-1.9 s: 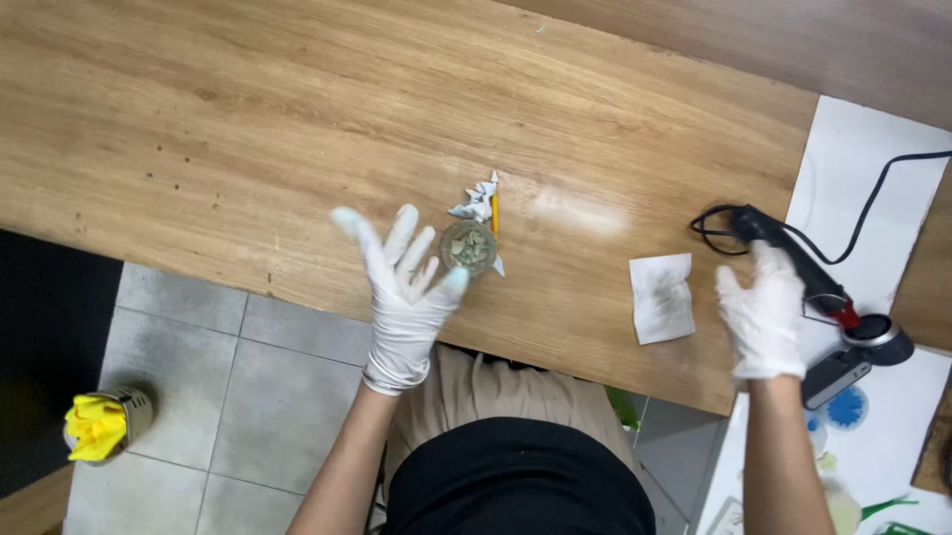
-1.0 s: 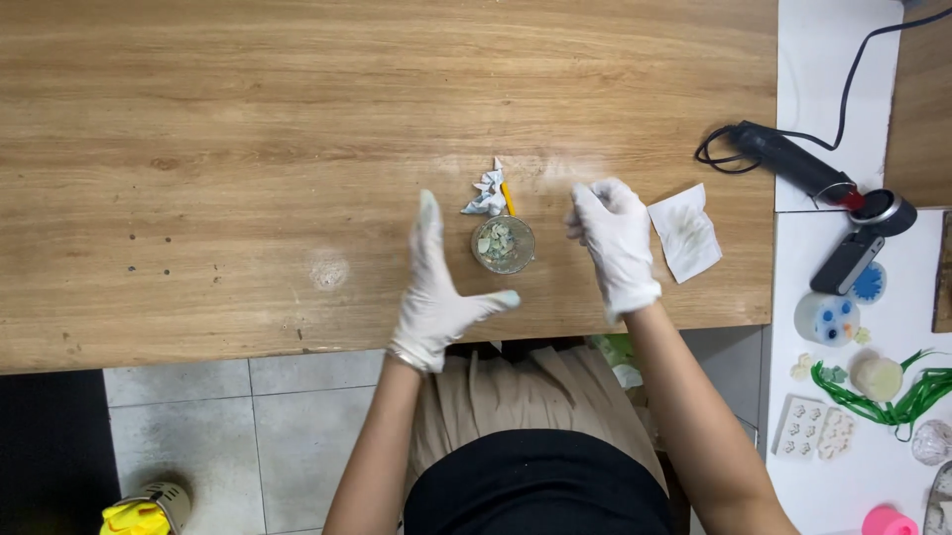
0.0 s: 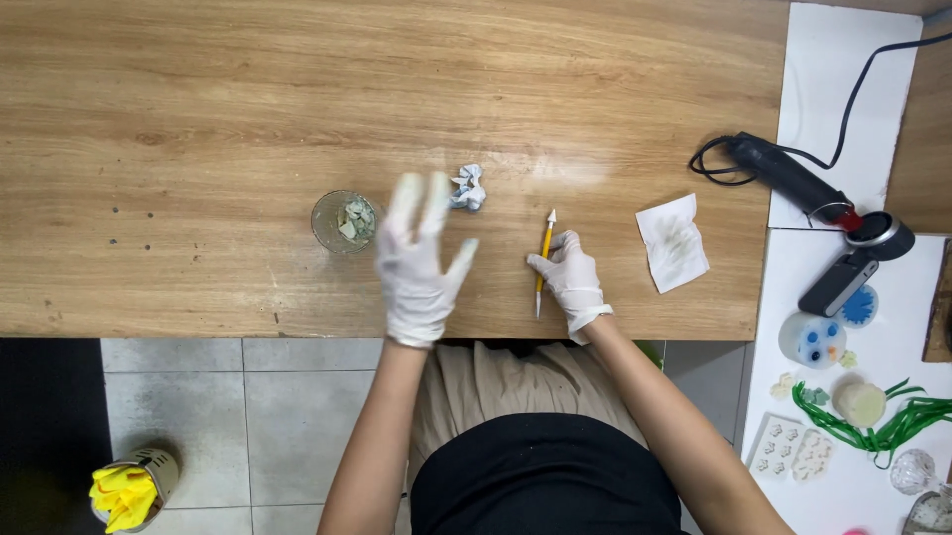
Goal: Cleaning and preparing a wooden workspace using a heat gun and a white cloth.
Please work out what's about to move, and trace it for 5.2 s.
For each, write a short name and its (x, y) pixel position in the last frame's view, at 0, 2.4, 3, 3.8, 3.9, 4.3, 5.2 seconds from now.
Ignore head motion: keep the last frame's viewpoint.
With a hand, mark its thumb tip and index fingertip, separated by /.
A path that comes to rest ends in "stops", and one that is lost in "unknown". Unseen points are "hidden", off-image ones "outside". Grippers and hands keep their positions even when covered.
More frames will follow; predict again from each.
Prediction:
ribbed glass cup with wax flakes: (345, 221) (345, 221) (345, 221) (345, 221) (345, 221) (345, 221) (444, 345)
yellow sculpting tool with white tips: (544, 260) (574, 253) stops
white wiping cloth: (672, 242) (672, 242) (643, 293) (483, 325) (504, 324) outside (504, 80)
right hand: (529, 259)/(548, 255) (644, 416)/(645, 410) (673, 339)/(680, 316) (617, 321)/(621, 256) (562, 352)/(561, 252) outside (519, 43)/(524, 41)

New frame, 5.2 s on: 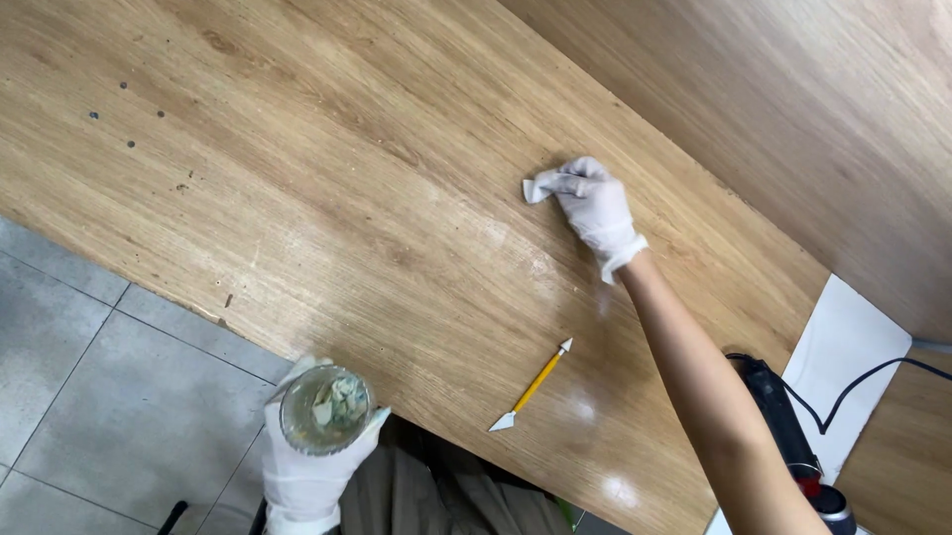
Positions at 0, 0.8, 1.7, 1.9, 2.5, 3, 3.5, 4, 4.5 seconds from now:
ribbed glass cup with wax flakes: (327, 409) (347, 422) (339, 427) (324, 428) (319, 404) (311, 404) (297, 403) (285, 395) (311, 418)
white wiping cloth: (541, 186) (611, 157) (596, 246) (342, 417) (402, 298) (426, 207) (440, 109) (362, 269) (372, 387)
left hand: (389, 416)/(311, 377) (371, 443)/(322, 407) (358, 448)/(317, 406) (359, 449)/(312, 408) (347, 423)/(295, 385) (337, 419)/(283, 382) (325, 423)/(271, 385) (314, 413)/(273, 379) (331, 436)/(288, 387)
right hand: (579, 171)/(583, 172) (597, 185)/(603, 188) (574, 287)/(566, 286) (353, 419)/(346, 416) (401, 335)/(385, 328) (402, 244)/(396, 243) (417, 128)/(426, 123) (338, 330)/(329, 323) (356, 420)/(355, 424)

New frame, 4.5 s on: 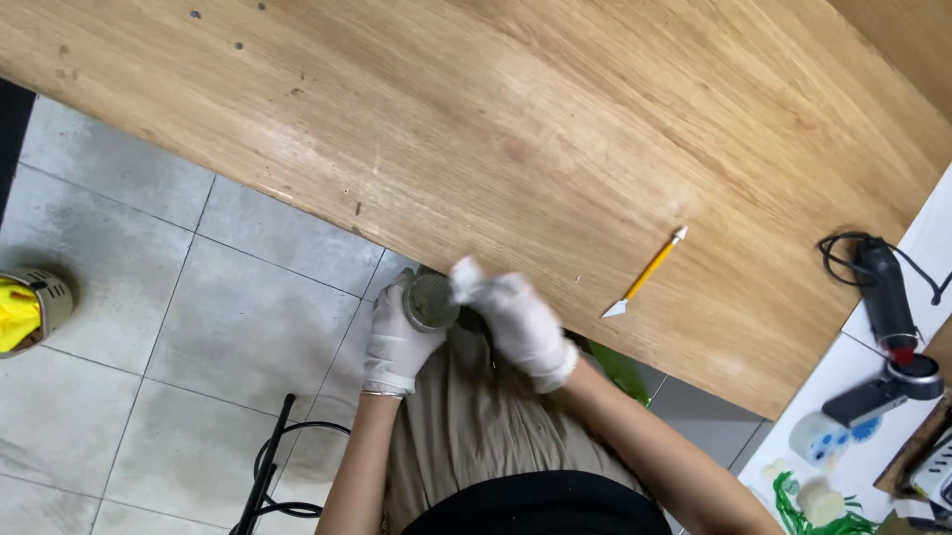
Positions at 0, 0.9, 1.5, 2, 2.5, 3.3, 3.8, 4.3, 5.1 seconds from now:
ribbed glass cup with wax flakes: (430, 300) (441, 318) (432, 217) (398, 29) (430, 36) stops
white wiping cloth: (467, 279) (619, 208) (699, 238) (710, 273) (700, 273) (699, 368) (714, 364) (592, 300) (623, 313)
black heat gun with red nozzle: (887, 297) (887, 297) (887, 297) (887, 297) (887, 297) (887, 297) (887, 297) (892, 311) outside
left hand: (448, 316)/(406, 272) (454, 348)/(432, 295) (467, 261)/(423, 175) (448, 73)/(334, 0) (679, 317)/(679, 270) (691, 342)/(697, 340) (730, 304)/(734, 283) (583, 294)/(573, 262) (602, 301)/(611, 285)
right hand: (487, 292)/(487, 296) (590, 245)/(588, 233) (734, 245)/(699, 216) (725, 287)/(741, 238) (749, 303)/(726, 263) (712, 356)/(726, 345) (718, 354)/(730, 345) (825, 307)/(886, 286) outside

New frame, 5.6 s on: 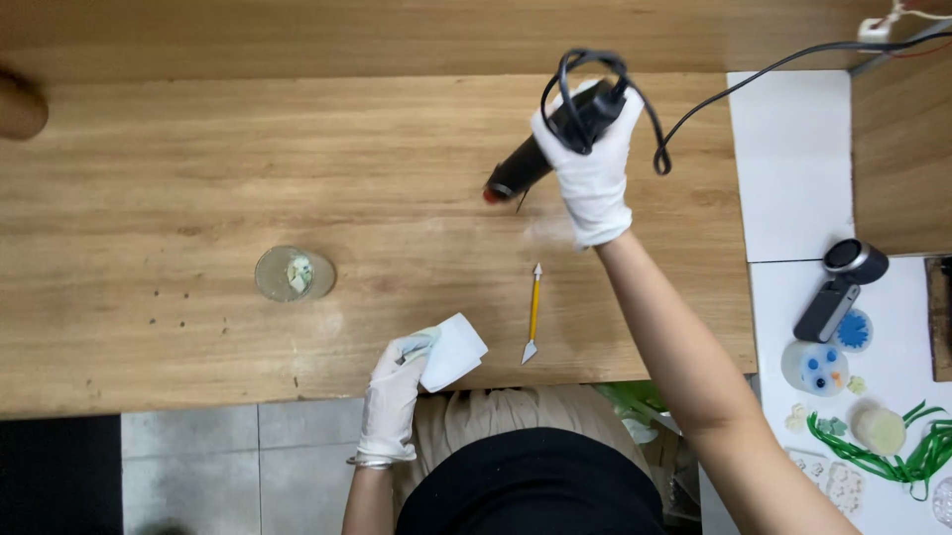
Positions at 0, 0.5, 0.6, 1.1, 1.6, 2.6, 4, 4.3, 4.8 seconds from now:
white wiping cloth: (452, 351) (417, 354) (417, 356) (412, 350) (410, 353) (420, 351) (408, 352) (403, 337) (405, 332)
black heat gun with red nozzle: (550, 144) (520, 52) (516, 42) (469, 33) (543, 23) (517, 16) (561, 26) (592, 35) (581, 37)
left hand: (424, 356)/(429, 338) (389, 358)/(394, 340) (388, 359)/(395, 343) (384, 354)/(392, 338) (384, 355)/(390, 341) (395, 361)/(401, 341) (381, 347)/(389, 329) (371, 335)/(380, 321) (399, 345)/(389, 323)
right hand: (536, 120)/(589, 88) (502, 21)/(535, 14) (501, 9)/(525, 11) outside outside outside outside (574, 10)/outside (564, 7)/outside

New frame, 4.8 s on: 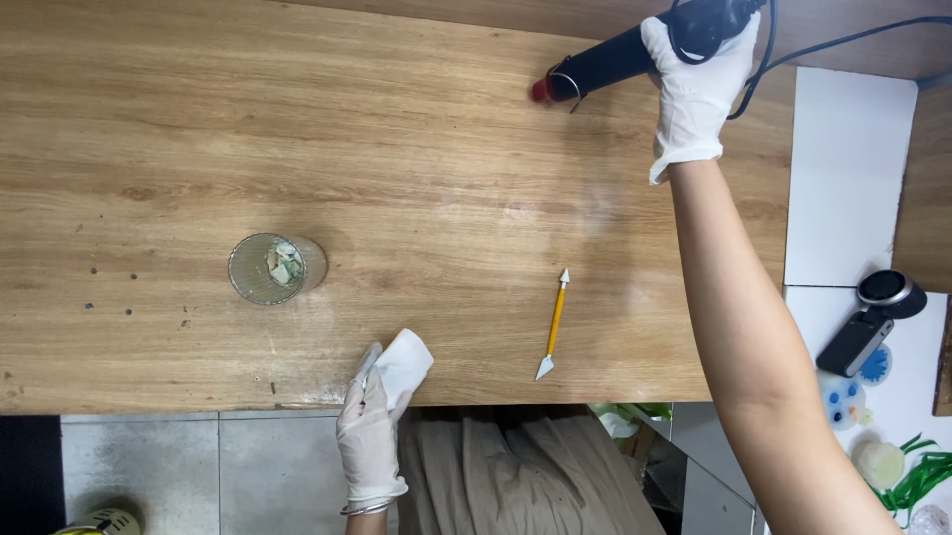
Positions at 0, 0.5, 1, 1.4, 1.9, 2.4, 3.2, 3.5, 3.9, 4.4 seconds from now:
white wiping cloth: (403, 367) (388, 330) (389, 38) (522, 65) (617, 130) (573, 158) (513, 252) stops
black heat gun with red nozzle: (632, 53) (582, 31) (714, 73) (773, 86) (813, 69) (715, 69) (607, 78) (595, 76) (561, 73) (545, 70)
left hand: (397, 382)/(385, 354) (375, 357)/(376, 333) (435, 51)/(405, 20) (549, 110)/(566, 75) (624, 154)/(641, 122) (584, 183)/(590, 151) (524, 301)/(527, 249) (519, 297)/(527, 250) (518, 290)/(526, 247) (513, 291)/(524, 246)
right hand: (646, 30)/outside outside (750, 59)/(814, 31) (821, 66)/(859, 50) (867, 46)/(917, 29) (753, 52)/(815, 24) (623, 61)/(675, 24) (611, 62)/(661, 24) (573, 59)/(627, 17) (555, 56)/(611, 7)

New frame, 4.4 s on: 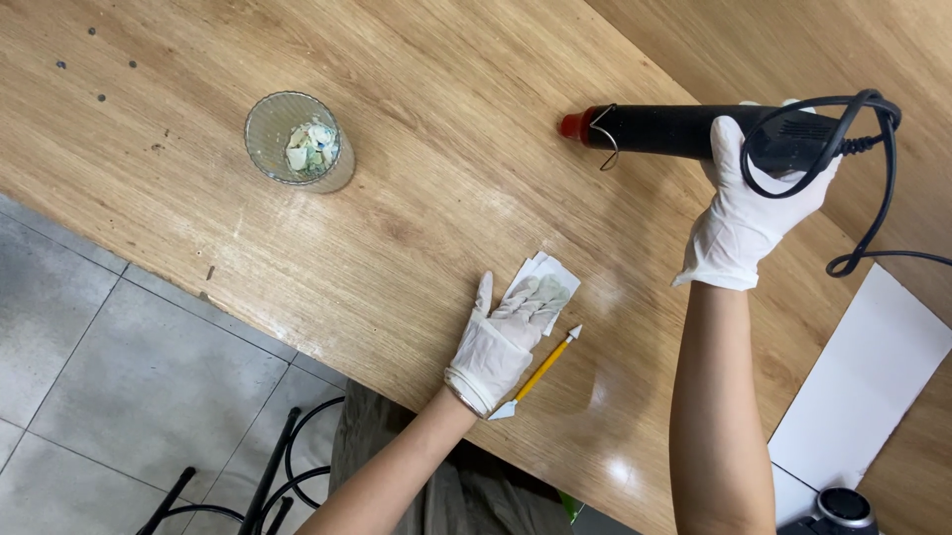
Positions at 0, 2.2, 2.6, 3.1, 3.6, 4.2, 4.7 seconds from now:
white wiping cloth: (541, 290) (503, 17) (556, 189) (553, 211) (397, 337) (367, 349) (365, 343)
black heat gun with red nozzle: (696, 132) (803, 200) (819, 192) (794, 218) (808, 203) (752, 195) (698, 185)
left hand: (526, 329)/(561, 291) (494, 68)/(524, 25) (536, 216)/(565, 191) (531, 228)/(524, 191) (386, 350)/(391, 330) (347, 376)/(357, 350) (358, 351)/(316, 278)
right hand: (720, 124)/(801, 109) (859, 211)/(905, 210) (877, 193)/(932, 198) (854, 207)/(889, 199) outside/(901, 184) (819, 168)/(845, 161) (793, 153)/(790, 157)

